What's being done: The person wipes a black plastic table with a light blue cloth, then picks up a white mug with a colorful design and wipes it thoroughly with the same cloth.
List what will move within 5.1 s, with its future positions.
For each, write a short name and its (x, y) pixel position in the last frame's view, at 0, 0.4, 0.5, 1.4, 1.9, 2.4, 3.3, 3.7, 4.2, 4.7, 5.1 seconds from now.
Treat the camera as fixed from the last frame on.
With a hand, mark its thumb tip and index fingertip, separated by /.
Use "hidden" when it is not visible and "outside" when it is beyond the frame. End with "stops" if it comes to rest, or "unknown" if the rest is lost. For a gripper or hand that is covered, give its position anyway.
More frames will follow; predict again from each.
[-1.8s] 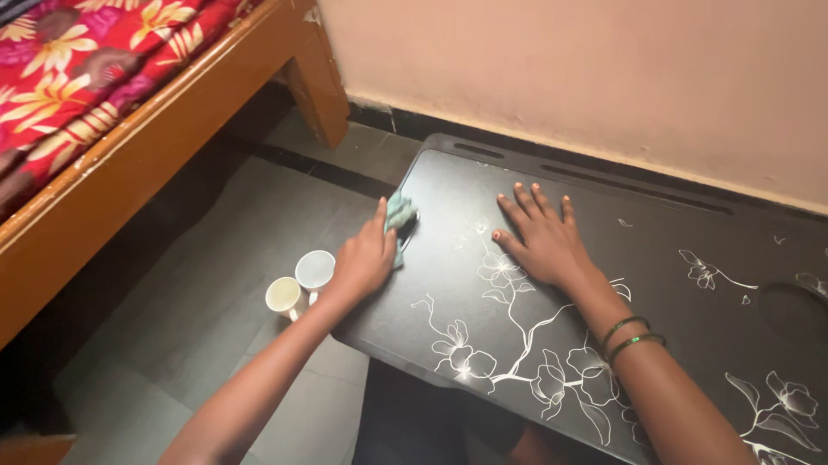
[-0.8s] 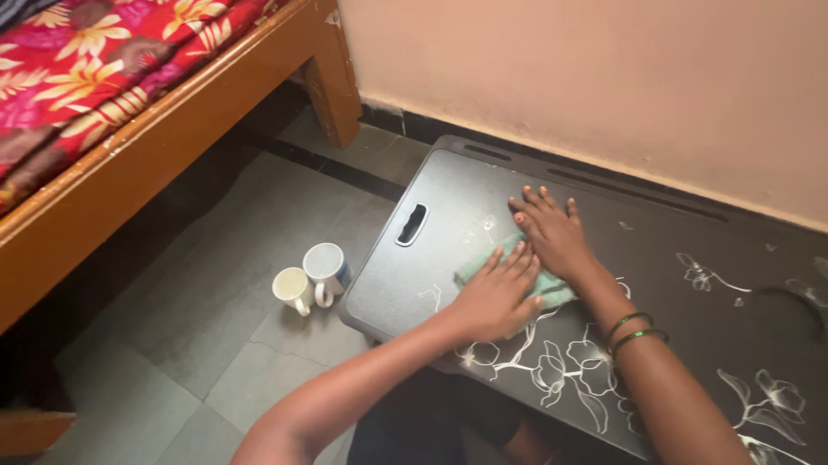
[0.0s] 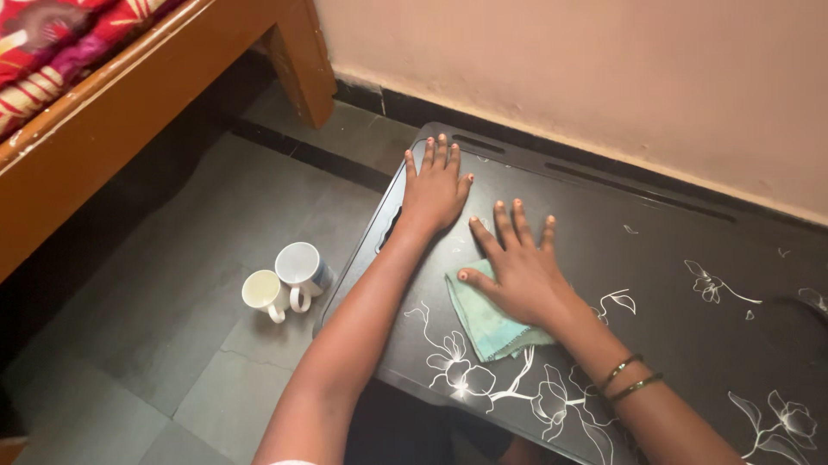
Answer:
light blue cloth: (498, 313) (530, 231) (530, 224) (605, 392) (526, 269) (680, 250) (558, 292) (679, 373) (647, 412) (516, 403) outside
left hand: (469, 177)/(452, 144) (469, 178)/(453, 146) (469, 179)/(453, 147) (459, 178)/(452, 147) (466, 180)/(450, 147) (463, 186)/(450, 151) (461, 186)/(446, 152) stops
right hand: (462, 273)/(476, 219) (519, 189)/(546, 158) (517, 180)/(541, 152) (577, 338)/(585, 292) (507, 224)/(528, 193) (684, 209)/(712, 186) (543, 244)/(561, 214) (672, 325)/(690, 286) (649, 360)/(687, 323) (504, 345)/(526, 300) outside

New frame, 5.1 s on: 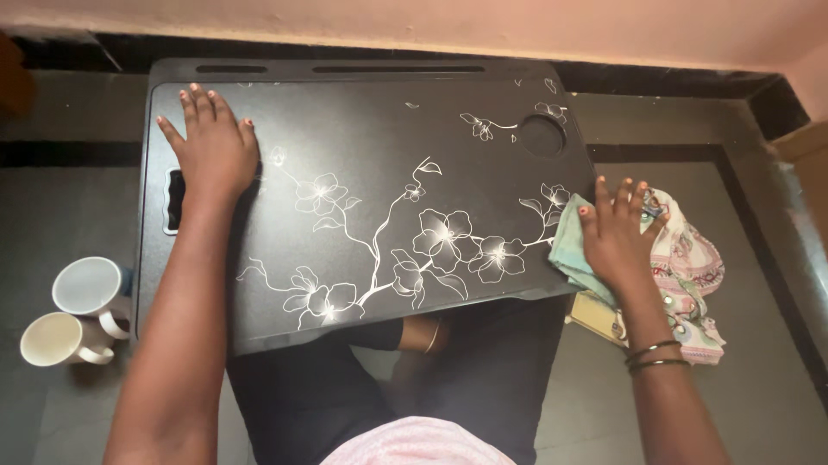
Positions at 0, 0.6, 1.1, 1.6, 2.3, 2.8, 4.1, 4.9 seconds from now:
light blue cloth: (589, 248) (435, 278) (592, 249) (375, 303) (559, 170) (393, 194) (498, 112) (411, 100)
left hand: (245, 122)/(208, 91) (241, 121)/(206, 90) (248, 124)/(212, 95) (242, 123)/(205, 92) (250, 125)/(212, 95) (267, 121)/(211, 97) (304, 86)/(271, 54) (333, 75)/(309, 50)
right hand: (587, 210)/(605, 183) (402, 238)/(414, 189) (593, 205)/(614, 180) (334, 264)/(346, 212) (554, 128)/(580, 103) (343, 163)/(355, 113) (492, 63)/(505, 56) (389, 46)/(397, 46)

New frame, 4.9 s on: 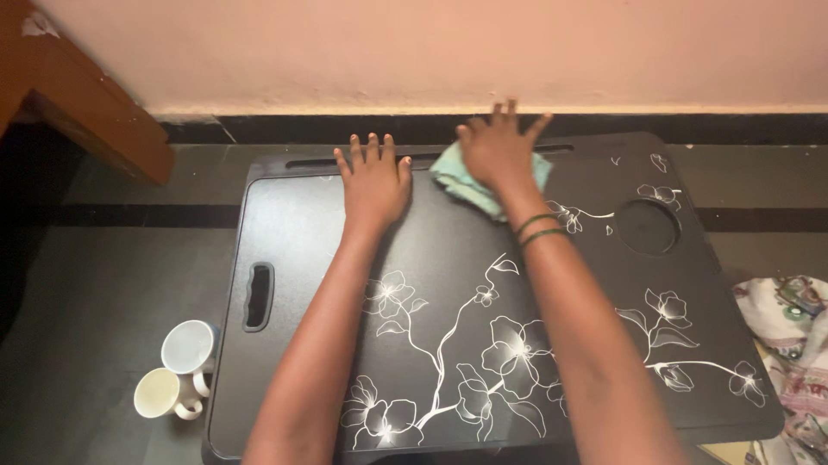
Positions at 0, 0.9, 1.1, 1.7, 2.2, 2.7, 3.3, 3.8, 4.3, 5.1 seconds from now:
light blue cloth: (485, 178) (443, 213) (404, 205) (331, 179) (301, 258) (307, 267) (272, 188) (240, 351) (276, 251) (299, 184)
left hand: (404, 160)/(384, 135) (414, 169)/(414, 137) (434, 171)/(414, 141) (349, 164)/(310, 134) (330, 249)/(290, 205) (341, 255)/(278, 215) (276, 181)/(247, 197) (229, 354)/(218, 347) (268, 240)/(232, 236) (329, 178)/(284, 147)
right hand: (464, 128)/(473, 124) (406, 160)/(424, 121) (433, 129)/(434, 102) (440, 132)/(468, 92) (430, 145)/(456, 96) (430, 149)/(448, 105) (430, 148)/(448, 107) (425, 152)/(439, 113) (424, 153)/(433, 118) (423, 157)/(434, 124)

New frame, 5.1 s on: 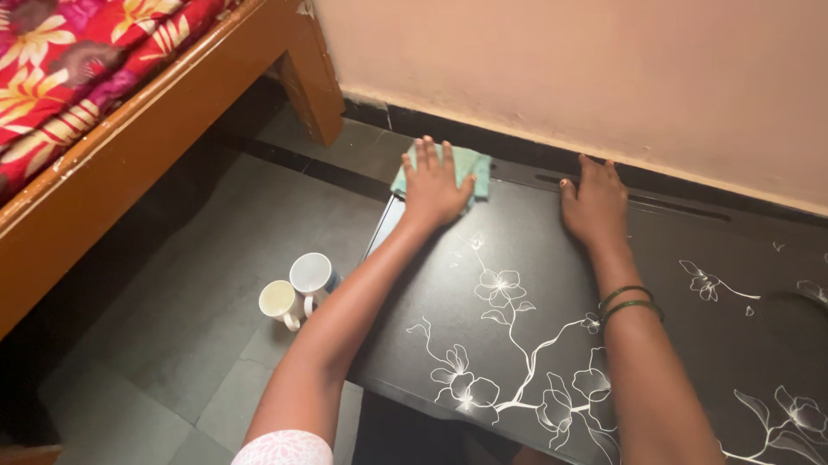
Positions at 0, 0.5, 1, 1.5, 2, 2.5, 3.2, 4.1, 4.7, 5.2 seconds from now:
light blue cloth: (445, 174) (543, 235) (522, 239) (596, 226) (708, 272) (550, 295) (636, 273) (764, 270) (735, 290) (728, 290)
left hand: (472, 176)/(443, 140) (578, 251)/(564, 199) (495, 192)/(494, 167) (479, 183)/(469, 156) (481, 184)/(468, 155) (477, 184)/(469, 155) (479, 188)/(471, 159) (475, 191)/(471, 164) (475, 193)/(466, 166) (479, 195)/(474, 169)
right hand: (564, 182)/(585, 155) (577, 177)/(585, 157) (522, 191)/(533, 169) (553, 175)/(584, 151) (676, 200)/(729, 191) (480, 254)/(511, 212) (577, 217)/(619, 188) (715, 203)/(756, 185) (681, 220)/(736, 203) (670, 223)/(723, 198)

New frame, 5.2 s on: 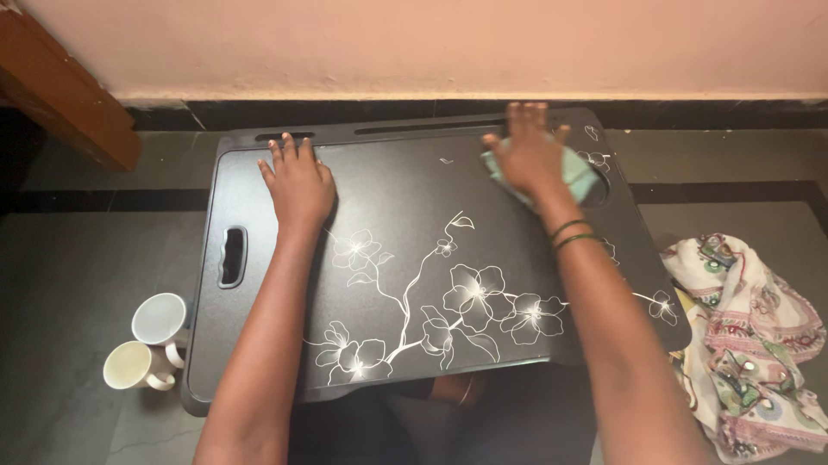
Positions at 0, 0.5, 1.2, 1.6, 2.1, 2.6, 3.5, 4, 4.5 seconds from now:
light blue cloth: (543, 176) (570, 182) (407, 293) (554, 251) (406, 226) (381, 232) (416, 238) (458, 162) (405, 158)
white mug with colorful design: (164, 322) (164, 322) (164, 322) (164, 322) (155, 317) (160, 311) (329, 187) (392, 171) (393, 176)
left hand: (318, 163)/(303, 139) (321, 164)/(305, 139) (302, 188)/(281, 164) (286, 265)/(263, 225) (185, 307)/(175, 306) (191, 307)/(179, 305) (310, 174)/(319, 152) (378, 140)/(386, 144) (376, 123)/(385, 153)
right hand: (487, 136)/(518, 102) (521, 145)/(551, 116) (338, 282)/(378, 227) (486, 221)/(532, 181) (333, 215)/(368, 162) (309, 223)/(339, 174) (391, 256)/(384, 206) (455, 161)/(459, 139) (415, 173)/(415, 137)

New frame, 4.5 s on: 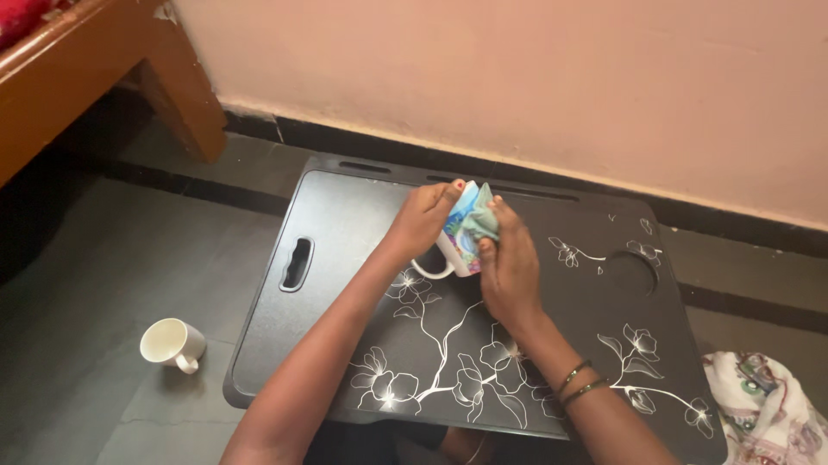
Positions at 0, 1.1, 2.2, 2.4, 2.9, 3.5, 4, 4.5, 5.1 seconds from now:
light blue cloth: (481, 220) (481, 223) (506, 219) (511, 236) (510, 234) (503, 235) (510, 228) (518, 227) (467, 233)
white mug with colorful design: (463, 232) (466, 237) (474, 247) (478, 248) (476, 242) (470, 237) (478, 230) (470, 235) (455, 223)
left hand: (458, 183)/(456, 209) (460, 200)/(462, 222) (494, 231)/(468, 239) (491, 225)/(477, 222) (479, 211)/(442, 181) (464, 197)/(434, 204) (485, 220)/(457, 184) (443, 204)/(477, 199) (433, 191)/(472, 199)
right hand: (488, 235)/(495, 204) (482, 236)/(491, 196) (511, 222)/(504, 187) (527, 217)/(496, 196) (508, 226)/(501, 196) (491, 232)/(503, 198) (497, 230)/(520, 192) (512, 225)/(509, 194) (451, 260)/(458, 217)

